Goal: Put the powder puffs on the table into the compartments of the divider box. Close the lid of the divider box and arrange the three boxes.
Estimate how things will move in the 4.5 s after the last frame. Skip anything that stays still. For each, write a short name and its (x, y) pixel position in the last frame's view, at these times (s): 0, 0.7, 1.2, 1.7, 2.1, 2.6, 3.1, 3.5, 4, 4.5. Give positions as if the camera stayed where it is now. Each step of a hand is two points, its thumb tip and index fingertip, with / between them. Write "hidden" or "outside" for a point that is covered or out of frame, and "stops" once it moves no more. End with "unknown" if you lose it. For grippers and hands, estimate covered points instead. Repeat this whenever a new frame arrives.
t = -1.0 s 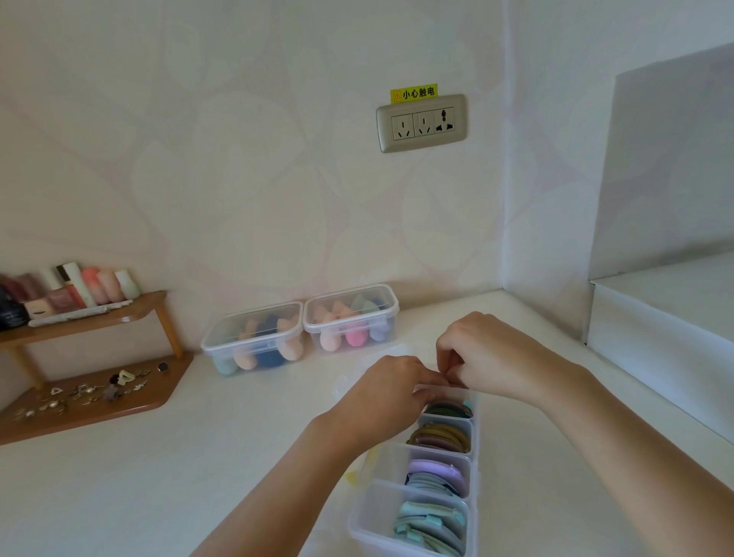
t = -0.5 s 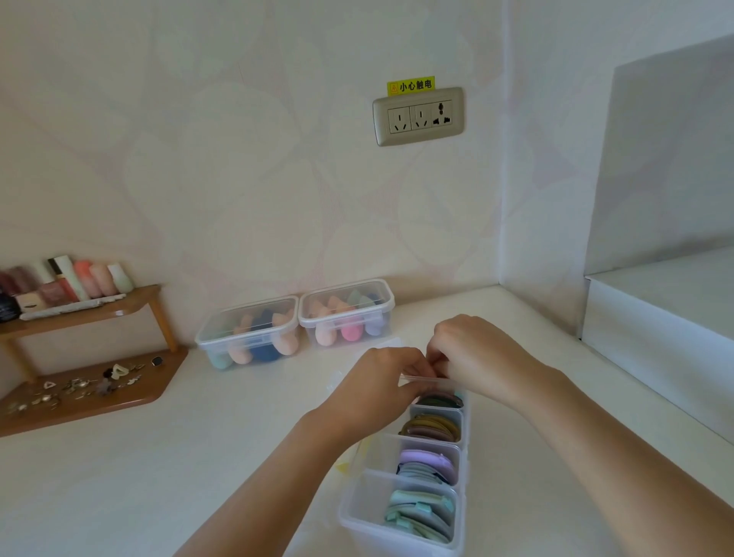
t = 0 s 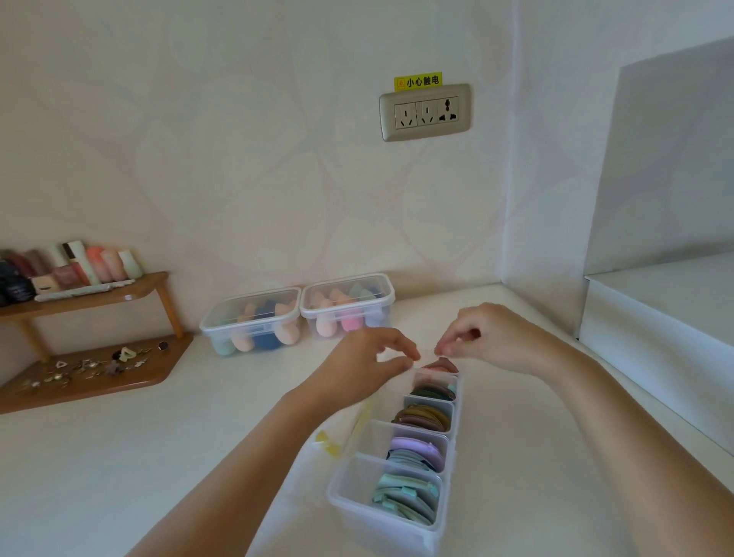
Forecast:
clear divider box with yellow handle: (404, 448) (403, 448) (380, 412) (399, 398) (390, 395) (391, 393) (445, 369) (498, 315) (473, 293) (457, 281)
left hand: (414, 356)/(421, 356) (335, 388)/(328, 413) (367, 310)/(374, 293) (424, 383)/(413, 327) (377, 408)/(372, 343) (365, 407)/(371, 349) (423, 386)/(415, 330) (331, 354)/(318, 314) (311, 350)/(285, 310) (317, 338)/(293, 310)
right hand: (437, 347)/(432, 352) (428, 358)/(433, 344) (460, 309)/(455, 341) (447, 309)/(441, 295) (432, 380)/(414, 328) (437, 374)/(418, 329) (423, 383)/(407, 334) (481, 323)/(465, 290) (461, 311)/(451, 282) (451, 298)/(441, 269)

